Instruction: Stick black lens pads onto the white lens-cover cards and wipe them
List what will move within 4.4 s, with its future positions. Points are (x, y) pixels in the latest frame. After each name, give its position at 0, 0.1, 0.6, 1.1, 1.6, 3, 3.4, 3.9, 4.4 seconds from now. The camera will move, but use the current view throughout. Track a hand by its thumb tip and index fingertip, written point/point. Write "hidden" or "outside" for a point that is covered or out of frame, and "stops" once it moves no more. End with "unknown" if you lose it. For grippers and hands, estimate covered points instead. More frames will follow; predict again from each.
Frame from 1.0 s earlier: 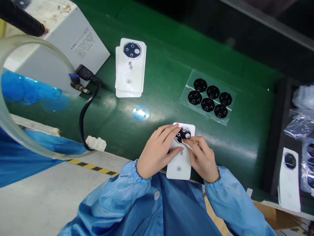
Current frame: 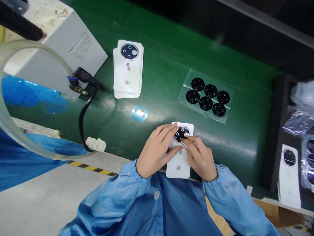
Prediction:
small white wiping cloth: (184, 144) (185, 144) (186, 144) (210, 135) (201, 142) (201, 140) (203, 137) (190, 148) (186, 148)
right hand: (190, 145)/(181, 141) (190, 145)/(182, 141) (189, 145)/(182, 142) (205, 135)/(203, 132) (196, 141)/(191, 136) (196, 140)/(190, 138) (196, 137)/(193, 132) (190, 145)/(184, 142) (190, 148)/(182, 143)

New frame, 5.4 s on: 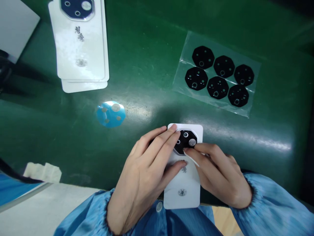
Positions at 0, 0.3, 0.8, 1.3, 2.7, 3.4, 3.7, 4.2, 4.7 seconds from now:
small white wiping cloth: (193, 161) (194, 160) (207, 148) (187, 151) (191, 150) (216, 142) (228, 138) (250, 131) (249, 131)
right hand: (200, 161)/(187, 150) (200, 157)/(186, 153) (201, 144)/(192, 142) (193, 146)/(179, 142) (197, 145)/(183, 143) (190, 155)/(178, 146) (194, 147)/(178, 143) (234, 126)/(232, 124) (235, 125)/(233, 123)

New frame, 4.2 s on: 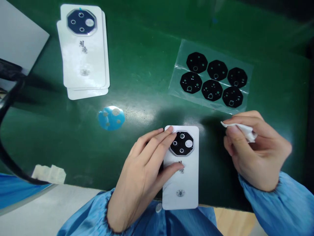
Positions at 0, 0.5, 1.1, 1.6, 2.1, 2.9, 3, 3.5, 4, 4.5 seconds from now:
small white wiping cloth: (242, 131) (241, 131) (261, 121) (271, 115) (266, 115) (274, 116) (268, 114) (210, 86) (211, 96) (229, 91)
black octagonal lens pad: (191, 83) (191, 83) (191, 83) (191, 83) (197, 81) (184, 74) (185, 73) (193, 72) (203, 70) (202, 78)
left hand: (180, 161)/(177, 134) (179, 161)/(176, 134) (172, 143)/(174, 127) (202, 90)/(189, 74) (203, 91)/(194, 68) (198, 50)/(190, 51) (188, 48)/(188, 58) (188, 50)/(194, 70) (209, 100)/(220, 39) (202, 104)/(203, 66)
right hand: (227, 127)/(225, 125) (228, 126)/(225, 124) (246, 115)/(242, 112) (260, 108)/(253, 104) (252, 108)/(245, 105) (273, 110)/(276, 88) (271, 111)/(273, 84) (182, 101)/(176, 64) (210, 77)/(186, 70) (208, 94)/(189, 81)

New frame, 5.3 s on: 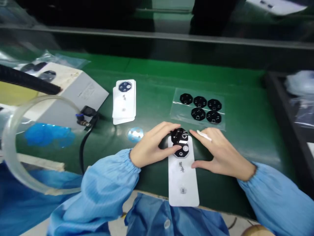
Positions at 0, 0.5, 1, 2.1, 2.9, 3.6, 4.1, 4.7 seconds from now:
small white wiping cloth: (204, 135) (201, 139) (201, 140) (200, 140) (200, 142) (201, 145) (201, 145) (202, 143)
black octagonal lens pad: (180, 137) (182, 147) (181, 148) (181, 147) (181, 147) (181, 148) (181, 147) (181, 144)
left hand: (179, 146)/(182, 126) (182, 156)/(186, 138) (180, 158)/(185, 139) (181, 157)/(185, 140) (183, 157)/(185, 139) (181, 158)/(183, 138) (178, 156)/(183, 136) (179, 155)/(183, 132)
right hand: (192, 166)/(192, 131) (191, 166)/(189, 134) (191, 166)/(189, 135) (191, 165)/(187, 135) (191, 167)/(186, 138) (192, 164)/(185, 143) (192, 161)/(185, 143) (190, 162)/(186, 137)

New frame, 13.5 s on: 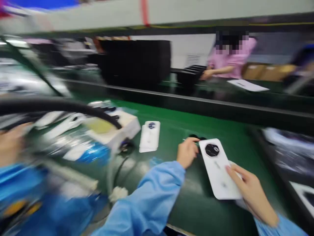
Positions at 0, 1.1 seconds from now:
white phone back cover card: (219, 169) outside
black octagonal lens pad: (212, 150) outside
left hand: (195, 143)/(199, 141) (200, 152)/(202, 151)
right hand: (236, 173)/(234, 176) outside

